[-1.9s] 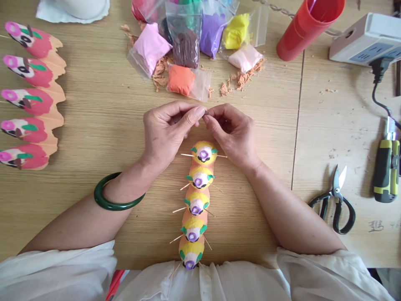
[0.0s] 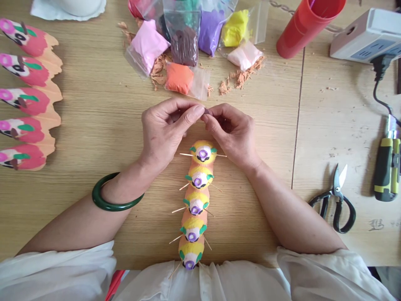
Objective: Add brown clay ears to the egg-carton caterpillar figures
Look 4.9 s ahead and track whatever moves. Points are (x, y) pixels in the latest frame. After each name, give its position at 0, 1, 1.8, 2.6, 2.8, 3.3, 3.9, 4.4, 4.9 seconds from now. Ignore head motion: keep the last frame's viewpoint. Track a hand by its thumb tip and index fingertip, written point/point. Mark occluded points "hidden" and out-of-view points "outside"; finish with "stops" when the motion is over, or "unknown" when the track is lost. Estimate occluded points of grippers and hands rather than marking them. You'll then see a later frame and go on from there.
left hand: (207, 108)/(203, 111) (208, 108)/(204, 112) (208, 109)/(205, 112) (199, 104)/(202, 110) (206, 108)/(203, 112) stops

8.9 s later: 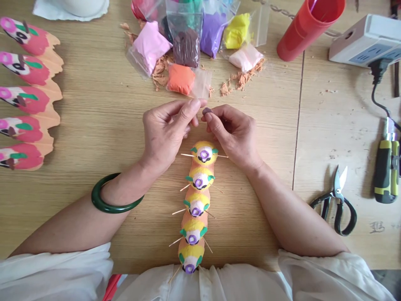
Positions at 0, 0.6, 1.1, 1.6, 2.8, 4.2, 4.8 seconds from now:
left hand: (203, 102)/(206, 108) (207, 105)/(205, 113) (207, 107)/(206, 113) (206, 106)/(206, 111) (209, 108)/(207, 116) stops
right hand: (199, 113)/(205, 126) (196, 115)/(206, 125) (197, 116)/(203, 127) (195, 117)/(203, 124) (192, 120)/(202, 126) (191, 121)/(204, 129) (193, 118)/(203, 128)

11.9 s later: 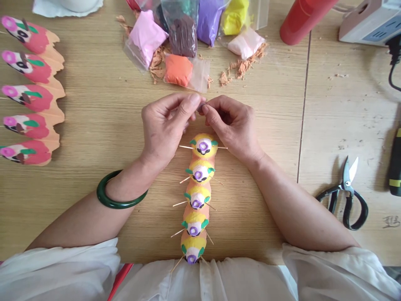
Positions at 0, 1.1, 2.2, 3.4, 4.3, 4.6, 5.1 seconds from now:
small brown clay piece: (202, 104) (203, 105) (203, 104) (217, 93) (205, 99) (207, 98) (230, 132)
left hand: (205, 98)/(202, 103) (201, 95)/(202, 101) (202, 99)/(199, 107) (198, 90)/(204, 112) (202, 95)/(203, 106) (198, 89)/(200, 111) (201, 98)/(210, 111)
right hand: (193, 103)/(202, 119) (192, 106)/(203, 120) (194, 103)/(201, 117) (215, 84)/(217, 104) (204, 96)/(211, 109) (206, 96)/(211, 108) (228, 129)/(236, 140)

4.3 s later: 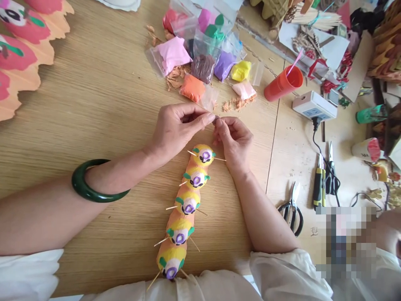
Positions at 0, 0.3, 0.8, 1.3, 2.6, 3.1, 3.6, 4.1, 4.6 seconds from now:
small brown clay piece: (216, 119) (216, 118) (234, 149) (225, 159) stops
right hand: (218, 117)/(215, 126) (219, 117)/(215, 125) (234, 146)/(235, 156) (224, 160)/(227, 169) (219, 156)/(221, 168) (229, 147)/(222, 165) (215, 157)/(217, 168) (231, 147)/(220, 166) (221, 152)/(218, 167)

